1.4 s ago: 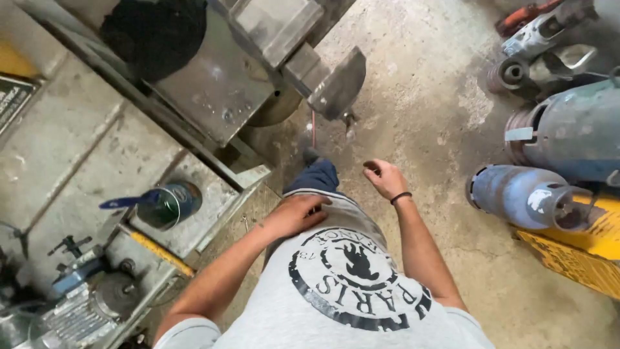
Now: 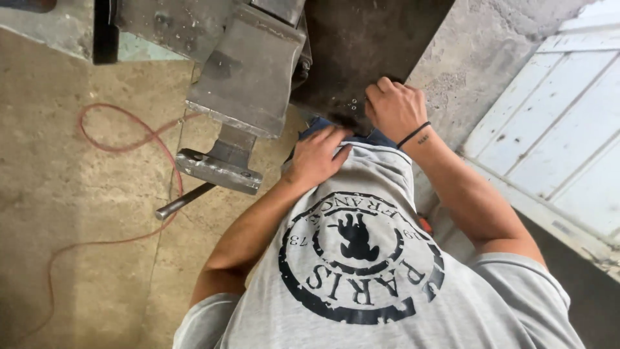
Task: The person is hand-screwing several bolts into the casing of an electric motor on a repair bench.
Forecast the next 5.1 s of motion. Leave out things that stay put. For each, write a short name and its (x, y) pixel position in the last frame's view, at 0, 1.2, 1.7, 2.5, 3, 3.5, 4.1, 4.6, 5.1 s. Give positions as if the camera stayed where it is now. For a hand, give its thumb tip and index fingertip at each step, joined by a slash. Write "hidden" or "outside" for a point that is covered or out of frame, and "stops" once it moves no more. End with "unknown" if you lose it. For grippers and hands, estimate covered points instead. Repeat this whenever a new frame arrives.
handful of small steel nuts: (352, 103) hidden hidden (453, 117) hidden hidden (232, 272) (111, 246) outside
left hand: (352, 146)/(350, 135) (357, 111)/(354, 101) (363, 113)/(358, 105) (446, 118)/(442, 102) (407, 113)/(427, 115) (334, 220)/(347, 220) (203, 296)/(209, 254) (74, 272)/(85, 227) outside
right hand: (368, 98)/(376, 101) outside outside (463, 100)/(459, 100) (427, 148)/(420, 147) (333, 258)/(330, 254) (249, 245)/(244, 241) (142, 236)/(133, 227) outside

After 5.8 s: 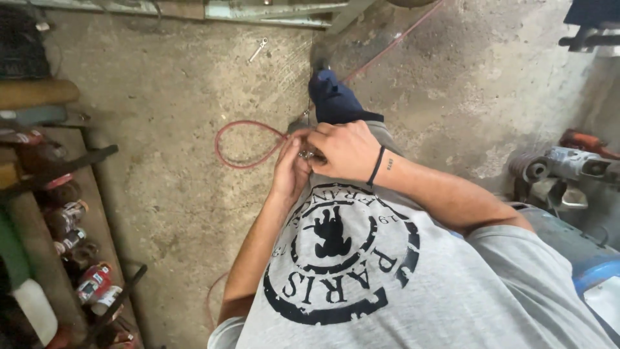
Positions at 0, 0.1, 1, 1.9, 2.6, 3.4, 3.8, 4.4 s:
finned electric motor with blue terminal box: hidden hidden outside outside (208, 6) (208, 0) stops
left hand: (297, 139)/(308, 129) (295, 137)/(301, 134) outside outside outside/(202, 11) outside/(198, 9) stops
right hand: (315, 163)/(318, 147) (308, 149)/(311, 136) outside outside outside outside outside outside

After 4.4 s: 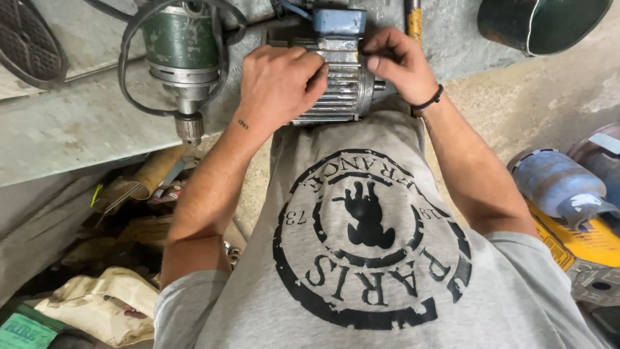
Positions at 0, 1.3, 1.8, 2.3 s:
handful of small steel nuts: hidden (320, 111) (327, 123) hidden
left hand: (328, 65)/(311, 73) (313, 103)/(340, 66) (313, 106)/(350, 77) (310, 117)/(325, 114)
right hand: (369, 64)/(368, 51) (351, 133)/(353, 123) (333, 130)/(333, 121) (364, 129)/(363, 123)

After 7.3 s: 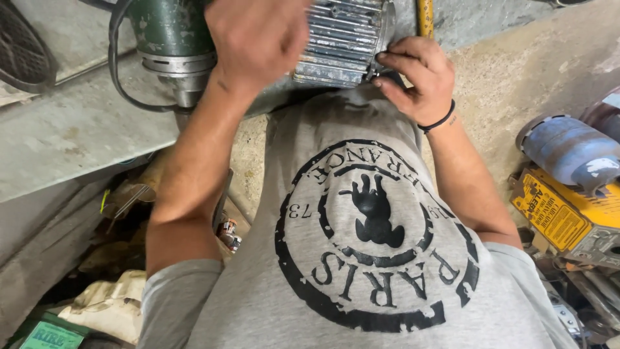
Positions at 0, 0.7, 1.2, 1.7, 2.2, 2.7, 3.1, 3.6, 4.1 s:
left hand: (299, 13)/(307, 15) (343, 71)/(336, 61) (334, 62)/(332, 73) (336, 63)/(334, 68) (349, 68)/(324, 79) (344, 62)/(325, 76) (342, 63)/(325, 75) (342, 63)/(326, 76) (341, 64)/(322, 80)
right hand: (376, 78)/(383, 58) (384, 72)/(385, 63) (394, 72)/(386, 67) (388, 71)/(387, 65) (382, 72)/(387, 63) (383, 71)/(385, 64) (384, 71)/(387, 60) (387, 70)/(386, 55) (389, 56)/(388, 33)

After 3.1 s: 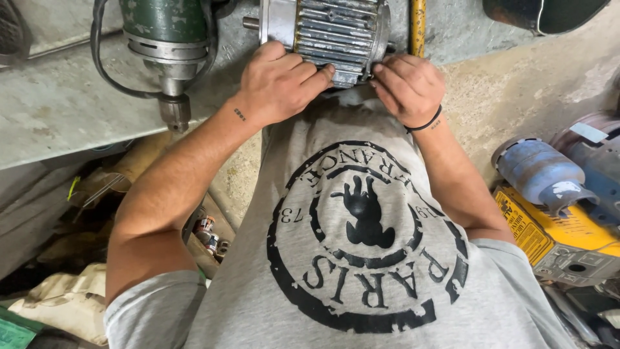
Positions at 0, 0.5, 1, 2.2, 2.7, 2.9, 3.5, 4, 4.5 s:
finned electric motor with blue terminal box: (329, 39) (328, 40) (328, 40) (328, 40) (328, 43) (326, 46) (318, 60) (330, 32) (328, 60)
left hand: (334, 66)/(316, 77) (333, 66)/(316, 78) (332, 67)/(313, 81) (334, 67)/(312, 81) (327, 68)/(318, 80) (331, 101)/(323, 96) (289, 29)/(250, 37) (280, 33)/outside (275, 119)/(263, 80)
right hand: (374, 78)/(377, 68) (377, 78)/(377, 63) (379, 64)/(379, 42) (386, 64)/(388, 40) (399, 43)/(394, 32) (392, 38)/(384, 34) (360, 94)/(355, 39) (351, 82)/outside (383, 102)/(388, 46)

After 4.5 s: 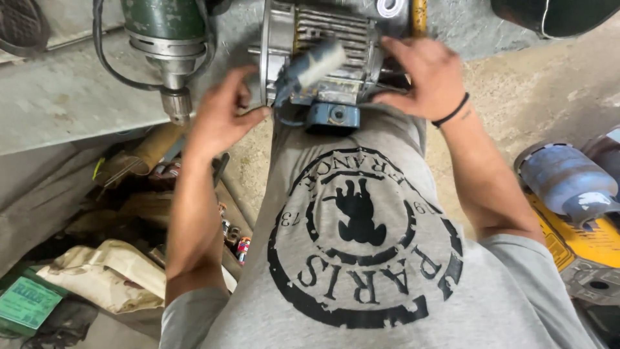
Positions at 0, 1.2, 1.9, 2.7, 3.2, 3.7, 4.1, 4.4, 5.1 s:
left hand: (268, 114)/(257, 74) (242, 73)/(260, 49) (299, 121)/(277, 74) (287, 107)/(276, 74) (269, 76)/(276, 66) (276, 67)/(282, 68) (277, 70)/(278, 72) (278, 70)/(278, 73) (284, 72)/(281, 72)
right hand: (375, 101)/(383, 43) (384, 70)/(403, 75) (387, 91)/(397, 80) (375, 89)/(380, 78) (375, 86)/(381, 76) (372, 85)/(383, 73) (374, 86)/(377, 74) (377, 86)/(380, 75) (377, 62)/(373, 46)

